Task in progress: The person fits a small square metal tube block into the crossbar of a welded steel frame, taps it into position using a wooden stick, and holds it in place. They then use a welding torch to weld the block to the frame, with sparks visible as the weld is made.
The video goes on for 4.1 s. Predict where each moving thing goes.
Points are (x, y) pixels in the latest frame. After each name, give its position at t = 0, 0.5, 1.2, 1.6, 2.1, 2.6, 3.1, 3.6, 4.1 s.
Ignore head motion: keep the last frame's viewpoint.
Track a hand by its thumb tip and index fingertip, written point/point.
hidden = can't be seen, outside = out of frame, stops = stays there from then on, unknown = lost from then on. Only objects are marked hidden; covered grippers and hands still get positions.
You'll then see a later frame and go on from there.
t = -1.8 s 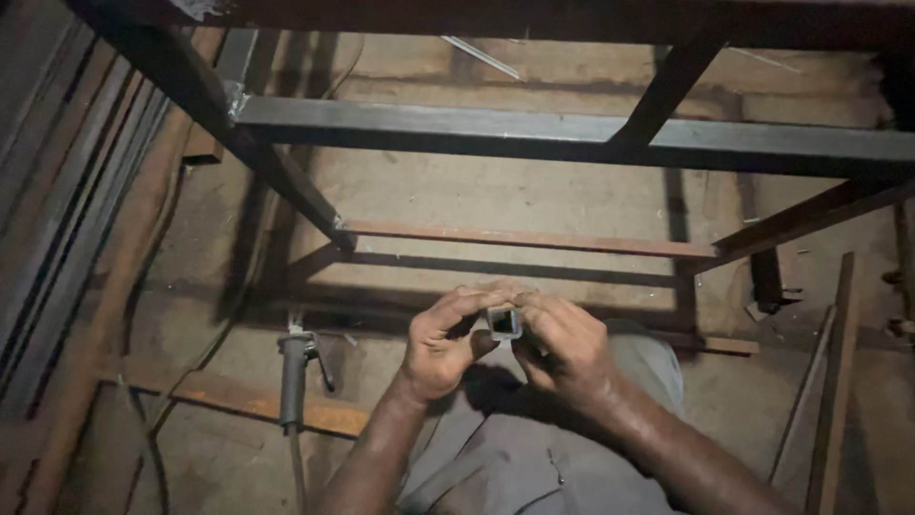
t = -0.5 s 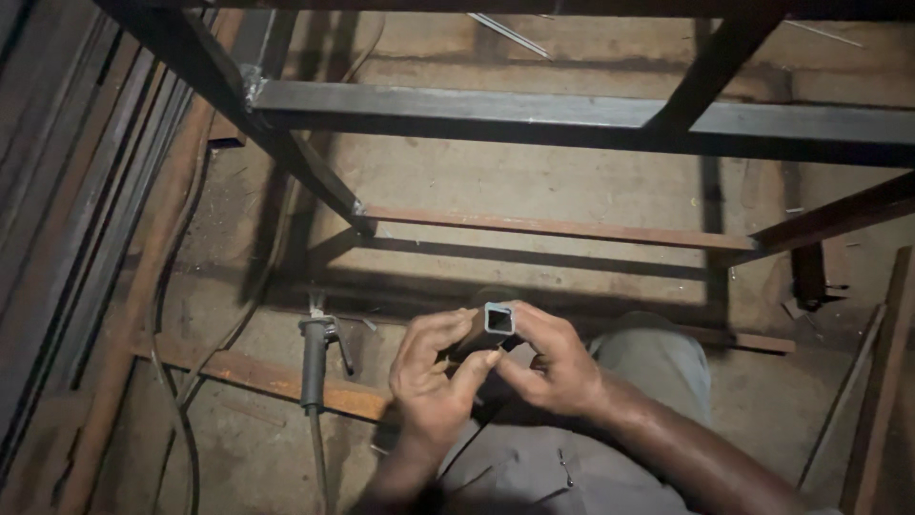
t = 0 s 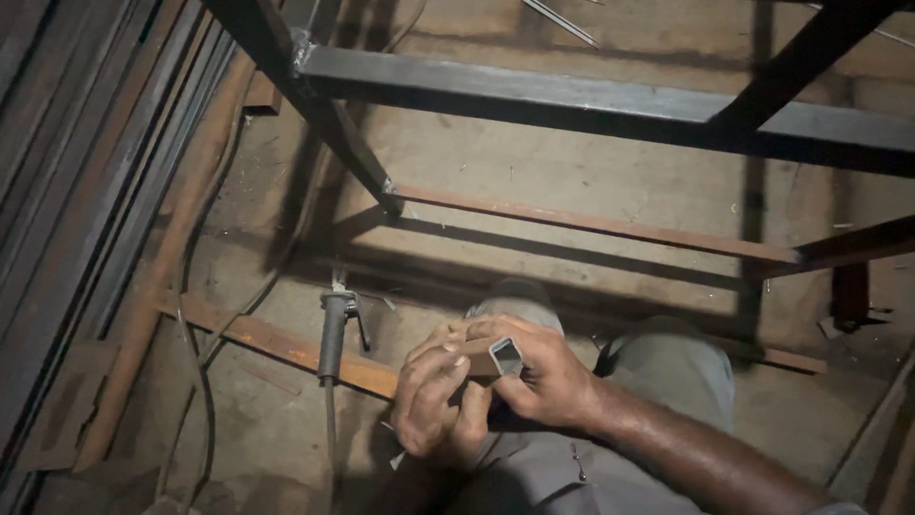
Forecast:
short square metal tube: (489, 359) (540, 272) (621, 74) (624, 73) (622, 72) (625, 74) (627, 76) (632, 85) (625, 78)
left hand: (478, 375)/(463, 365) (538, 300)/(522, 257) (605, 102)/(614, 75) (608, 99)/(617, 64) (608, 98)/(620, 64) (613, 98)/(620, 55) (608, 101)/(622, 52) (612, 108)/(623, 66) (610, 102)/(624, 54)
right hand: (504, 374)/(462, 346) (540, 308)/(531, 268) (613, 130)/(622, 93) (620, 122)/(615, 96) (620, 126)/(617, 99) (632, 129)/(623, 100) (635, 130)/(623, 104) (628, 135)/(630, 100) (630, 128)/(624, 91)

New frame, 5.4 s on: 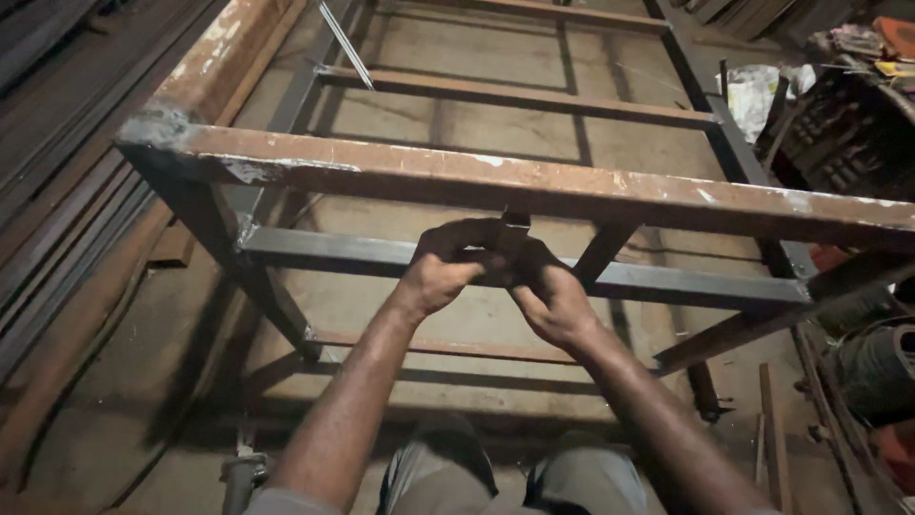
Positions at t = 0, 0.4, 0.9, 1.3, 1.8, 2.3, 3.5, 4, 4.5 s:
short square metal tube: (510, 240) (510, 241) (507, 240) (509, 238) (508, 235) (506, 238) (502, 224) (445, 200) (459, 207)
left hand: (497, 263)/(503, 234) (499, 261)/(505, 232) (500, 259)/(505, 231) (500, 255)/(505, 226) (496, 252)/(504, 221) (496, 254)/(501, 223) (484, 247)/(494, 221) (432, 231)/(440, 206) (389, 245)/(400, 224)
right hand: (516, 284)/(509, 267) (518, 282)/(511, 252) (515, 280)/(511, 255) (516, 276)/(505, 245) (523, 283)/(508, 237) (519, 279)/(506, 233) (523, 320)/(529, 283) outside outside/(573, 497)

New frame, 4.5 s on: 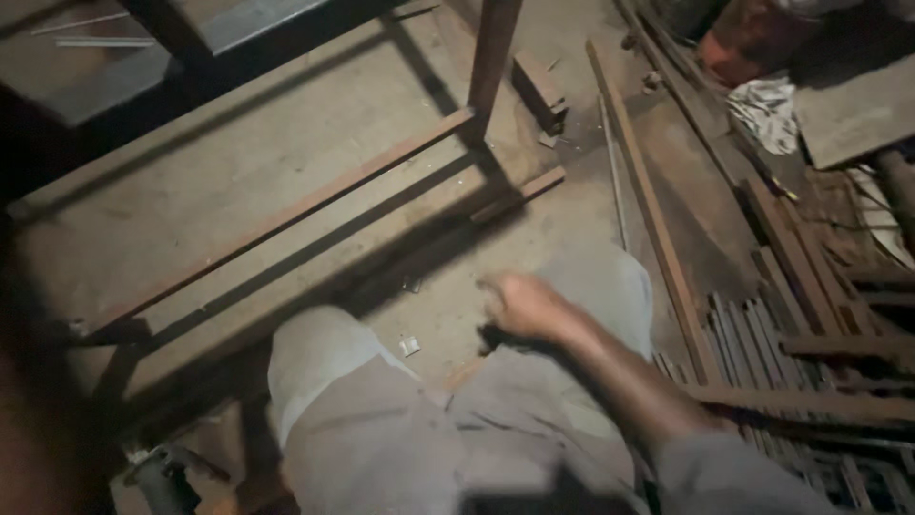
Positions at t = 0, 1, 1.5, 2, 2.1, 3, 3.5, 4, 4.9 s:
short square metal tube: (73, 65) (114, 63) (137, 40) (149, 33) (147, 35) (159, 45) (144, 49) (150, 51) (143, 56)
long rusty brown square stick: (518, 196) (487, 239) (411, 297) (397, 326) (393, 337) (367, 345) (413, 309) (403, 318) (417, 333)
left hand: (49, 179)/(41, 141) (127, 98)/(114, 63) (155, 70)/(143, 42) (166, 68)/(151, 38) (163, 69)/(148, 32) (172, 88)/(154, 37) (163, 90)/(148, 52) (166, 82)/(149, 49) (155, 100)/(143, 54)
right hand: (483, 307)/(478, 279) (505, 233)/(498, 225) (472, 322)/(448, 267) (463, 334)/(434, 299) (460, 341)/(426, 307) (429, 345)/(399, 312) (445, 311)/(433, 288) (430, 317)/(418, 292) (445, 337)/(438, 316)

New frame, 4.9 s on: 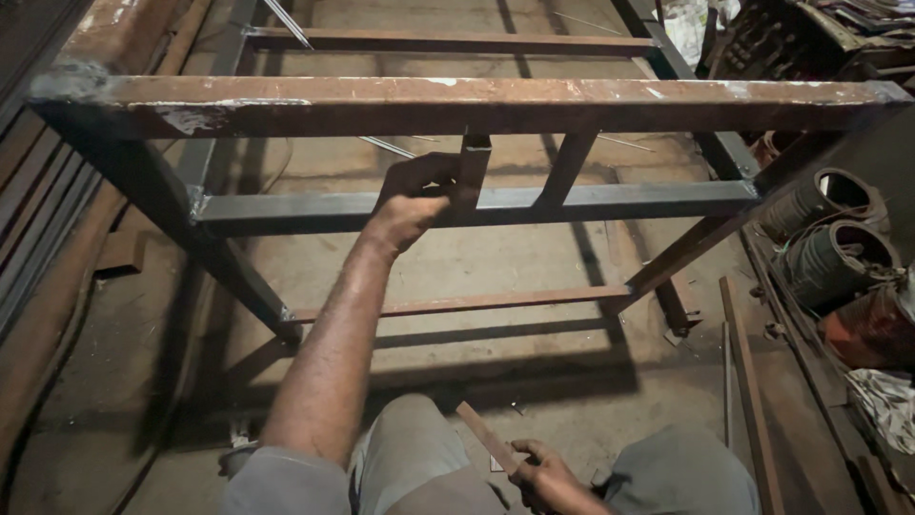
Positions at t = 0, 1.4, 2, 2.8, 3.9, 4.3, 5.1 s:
long rusty brown square stick: (499, 449) (493, 449) (553, 272) (510, 256) (487, 301) (495, 357) (490, 428)
left hand: (461, 198)/(468, 173) (466, 199)/(469, 172) (458, 199)/(466, 170) (459, 198)/(463, 171) (472, 186)/(474, 163) (483, 193)/(482, 171) (469, 194)/(473, 166)
right hand: (511, 470)/(507, 447) (500, 461)/(497, 440) (554, 335)/(580, 298) (525, 307)/(540, 269) (534, 341)/(524, 302) (524, 390)/(513, 355) (515, 460)/(503, 424)

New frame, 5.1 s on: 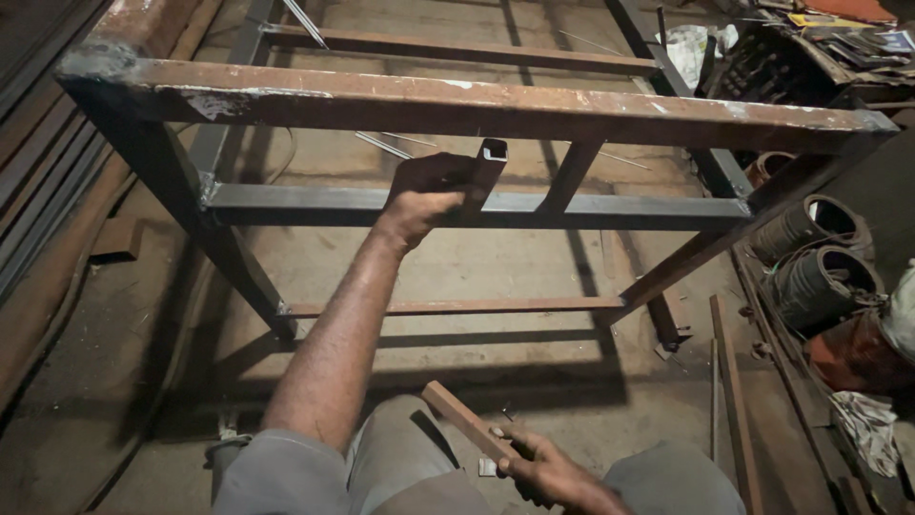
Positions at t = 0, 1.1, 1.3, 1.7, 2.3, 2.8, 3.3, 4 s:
long rusty brown square stick: (479, 433) (469, 440) (469, 439) (467, 439) (477, 427) (538, 328) (544, 296) (544, 286)
right hand: (503, 466)/(492, 429) (495, 465)/(484, 443) (496, 463)/(486, 445) (489, 465)/(479, 442) (498, 458)/(496, 429) (546, 377)/(552, 347) (543, 339)/(551, 314) (543, 324)/(556, 295)

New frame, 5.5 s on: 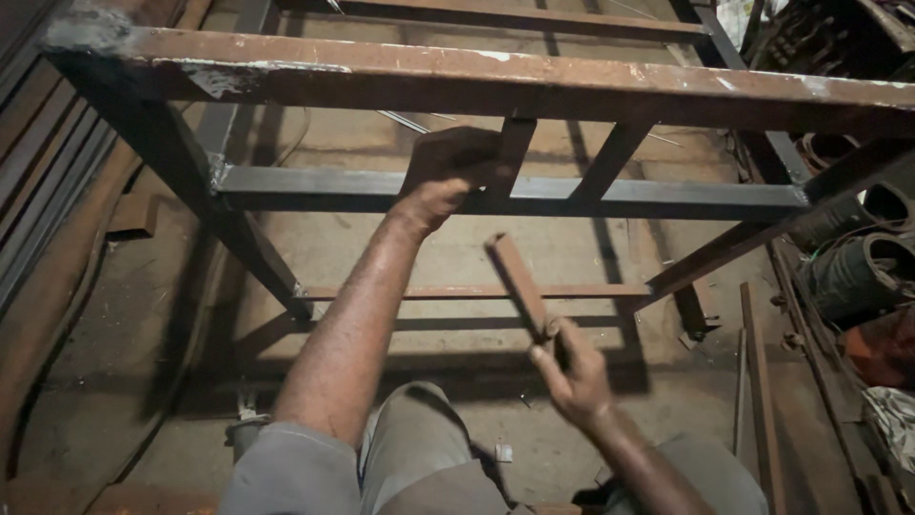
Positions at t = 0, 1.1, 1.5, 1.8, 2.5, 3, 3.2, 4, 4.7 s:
long rusty brown square stick: (526, 298) (569, 277) (530, 276) (487, 275) (469, 273) (495, 311) (534, 317) (538, 245) (556, 308)
left hand: (504, 177)/(503, 149) (500, 176)/(508, 151) (494, 185)/(497, 156) (489, 190)/(492, 162) (504, 189)/(503, 161) (510, 189)/(506, 165) (516, 189)/(511, 169) (509, 187)/(502, 167) (503, 182)/(501, 167)
right hand: (538, 346)/(546, 324) (558, 316)/(566, 297) (502, 317)/(514, 300) (457, 311)/(482, 292) (454, 301)/(441, 298) (476, 358)/(483, 336) (531, 370)/(533, 340) (559, 271)/(535, 268) (563, 351)/(560, 317)

